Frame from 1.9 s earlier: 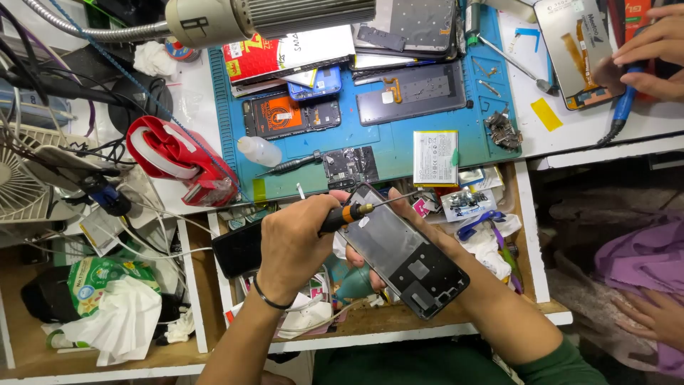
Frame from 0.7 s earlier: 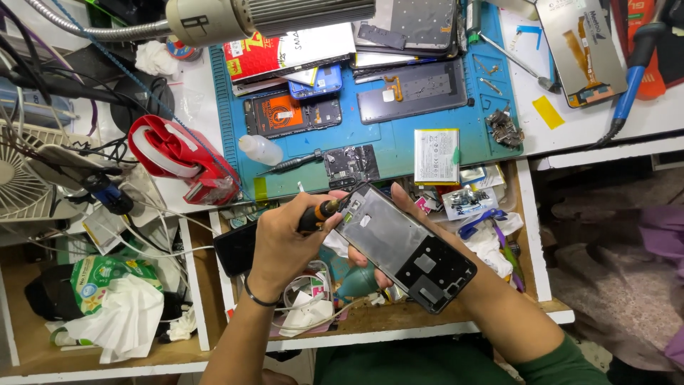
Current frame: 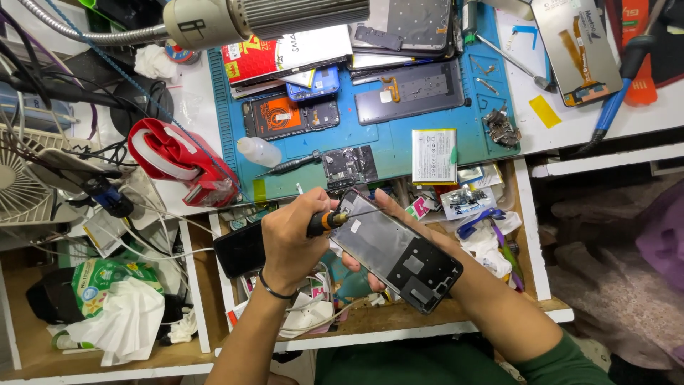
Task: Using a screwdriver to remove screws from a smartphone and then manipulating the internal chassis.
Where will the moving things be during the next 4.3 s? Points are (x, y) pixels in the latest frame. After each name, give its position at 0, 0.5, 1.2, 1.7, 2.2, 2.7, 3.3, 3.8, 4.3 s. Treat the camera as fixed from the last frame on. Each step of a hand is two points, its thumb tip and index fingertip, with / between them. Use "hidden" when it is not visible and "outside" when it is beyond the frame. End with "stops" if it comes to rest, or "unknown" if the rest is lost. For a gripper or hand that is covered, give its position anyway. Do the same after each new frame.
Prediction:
black and silver smartphone chassis: (397, 250) (402, 244) (385, 264) (416, 241) (418, 243) (417, 252) stops
black and orange screwdriver: (327, 221) (293, 220) (315, 221) (279, 247) (288, 241) (292, 236) (286, 242) stops
left hand: (325, 203)/(326, 217) (324, 205)/(307, 220) (327, 196)/(320, 215) (310, 269)/(275, 265) (281, 254)/(275, 231) (285, 248)/(283, 227) (280, 256)/(278, 231) stops
right hand: (379, 182)/(333, 249) (392, 172)/(328, 202) (360, 204)/(321, 253) (413, 180)/(332, 200) (403, 183)/(340, 225) (396, 200)/(342, 238) stops

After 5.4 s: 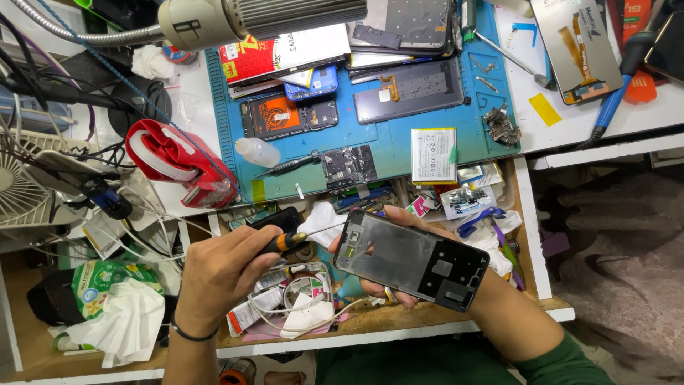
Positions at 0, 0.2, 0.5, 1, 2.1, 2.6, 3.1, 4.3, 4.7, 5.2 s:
black and silver smartphone chassis: (411, 260) (409, 261) (404, 260) (403, 258) (408, 176) (429, 178) (421, 176) (400, 184) (410, 186) (407, 186)
black and orange screwdriver: (282, 242) (282, 247) (335, 253) (336, 264) (329, 234) (309, 239) (297, 256) (284, 259) stops
left hand: (274, 255)/(277, 229) (307, 311)/(291, 245) (352, 289)/(326, 247) (354, 285)/(328, 254) (388, 233)/(347, 207) (306, 255)/(310, 242) (294, 269)/(288, 251) (278, 272)/(268, 251) stops
right hand: (387, 209)/(331, 252) (380, 211)/(330, 256) (373, 214)/(336, 255) (368, 217)/(328, 229) (383, 246)/(358, 164) (397, 238)/(370, 187) (415, 232)/(366, 193) (414, 240)/(356, 208) (405, 246)/(355, 200) (406, 242)/(356, 200)

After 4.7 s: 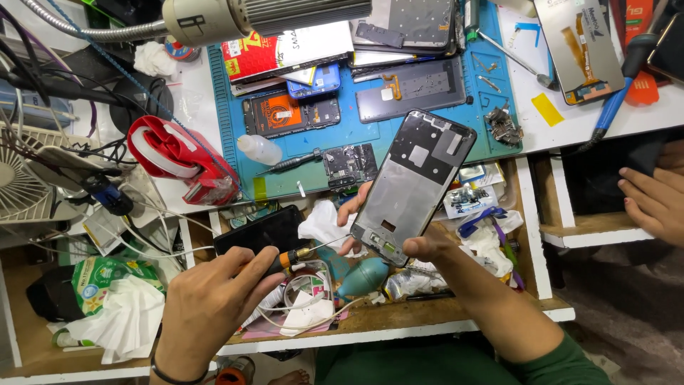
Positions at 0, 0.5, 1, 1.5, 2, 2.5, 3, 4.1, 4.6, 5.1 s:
black and silver smartphone chassis: (413, 188) (410, 188) (409, 188) (409, 187) (419, 184) (422, 186) (417, 179) (396, 184) (417, 179) (415, 181)
black and orange screwdriver: (285, 259) (287, 258) (289, 254) (289, 256) (291, 251) (301, 252) (295, 250) (295, 234) (307, 252) (316, 243)
left hand: (280, 274)/(269, 252) (284, 271)/(271, 253) (284, 267)/(272, 252) (285, 269)/(275, 254) (285, 267)/(280, 245) (294, 270)/(288, 245) (286, 270)/(283, 243) (291, 254)/(284, 226) (300, 274)/(293, 247) (315, 266)/(303, 237)
right hand: (408, 248)/(358, 201) (409, 244)/(359, 202) (409, 246)/(356, 205) (413, 240)/(358, 202) (407, 241)/(366, 192) (404, 247)/(369, 188) (419, 236)/(362, 189) (417, 240)/(342, 185) (405, 243)/(362, 171) (406, 245)/(359, 173)

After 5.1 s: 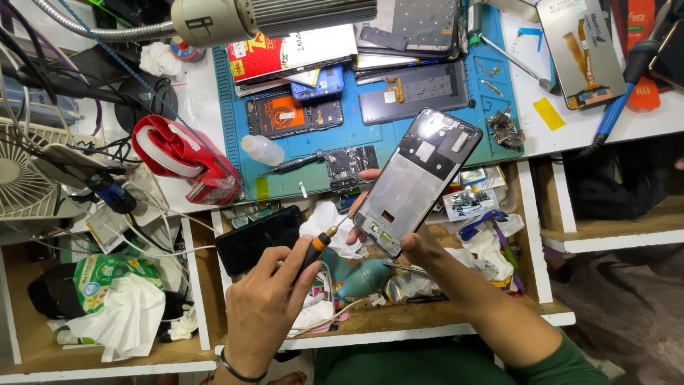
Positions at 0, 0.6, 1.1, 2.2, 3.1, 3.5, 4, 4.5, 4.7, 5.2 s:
black and silver smartphone chassis: (418, 183) (417, 186) (417, 186) (402, 183) (406, 181) (407, 182) (406, 185) stops
black and orange screwdriver: (318, 244) (323, 239) (325, 239) (306, 244) (313, 241) (314, 238) (310, 237) (314, 236) (315, 236) (315, 231)
left hand: (317, 266)/(306, 237) (319, 260)/(311, 233) (321, 258)/(313, 232) (298, 261)/(293, 234) (307, 259)/(301, 234) (307, 255)/(300, 230) (304, 255)/(297, 229) (307, 253)/(301, 229) (307, 252)/(302, 227) (308, 247)/(303, 223)
right hand: (409, 246)/(363, 175) (404, 251)/(363, 178) (403, 252)/(362, 177) (437, 232)/(348, 185) (423, 235)/(353, 181) (419, 246)/(353, 181) stops

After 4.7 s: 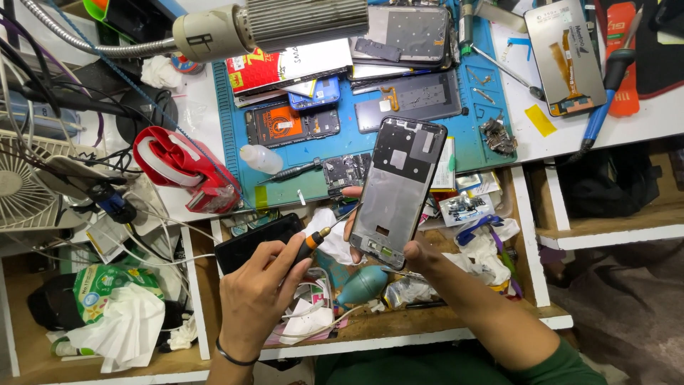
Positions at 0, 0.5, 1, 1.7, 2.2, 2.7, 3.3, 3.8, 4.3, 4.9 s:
black and orange screwdriver: (312, 243) (312, 238) (313, 242) (312, 230) (327, 230) (332, 230) (328, 227) (309, 223) (319, 228) (318, 230)
left hand: (304, 259)/(299, 234) (306, 255)/(300, 230) (306, 259)/(300, 235) (307, 248)/(300, 222) (325, 254)/(316, 225) (330, 254)/(321, 226) (327, 251)/(316, 222) (310, 247)/(298, 220) (316, 251)/(306, 224) (316, 251)/(306, 225)
right hand: (410, 253)/(346, 191) (409, 253)/(345, 192) (409, 251)/(350, 187) (404, 265)/(340, 191) (395, 256)/(348, 189) (385, 260)/(350, 192) (384, 259)/(347, 197) (396, 256)/(346, 200) (392, 259)/(344, 206) (394, 257)/(346, 211)

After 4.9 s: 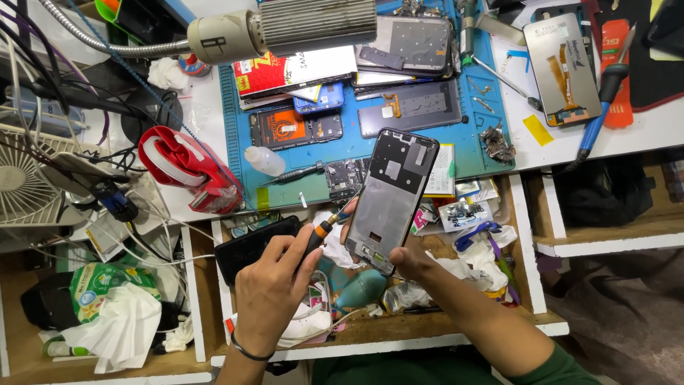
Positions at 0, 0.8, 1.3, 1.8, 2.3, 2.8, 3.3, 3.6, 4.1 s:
black and silver smartphone chassis: (392, 201) (390, 206) (391, 202) (380, 209) (390, 206) (385, 211) (381, 215) stops
black and orange screwdriver: (321, 231) (318, 227) (313, 232) (303, 222) (331, 239) (334, 236) (333, 230) stops
left hand: (318, 252)/(309, 226) (317, 249)/(306, 222) (308, 251)/(302, 226) (299, 240)/(291, 215) (331, 264)/(323, 234) (333, 260)/(325, 232) (332, 254)/(325, 227) (330, 253)/(320, 224) (328, 252)/(318, 224)
right hand: (396, 258)/(348, 213) (391, 263)/(346, 216) (419, 245)/(350, 222) (408, 255)/(343, 237) (377, 259)/(350, 211) (366, 275)/(343, 217) (363, 278)/(347, 227) (364, 278)/(344, 227) (367, 277)/(340, 221)

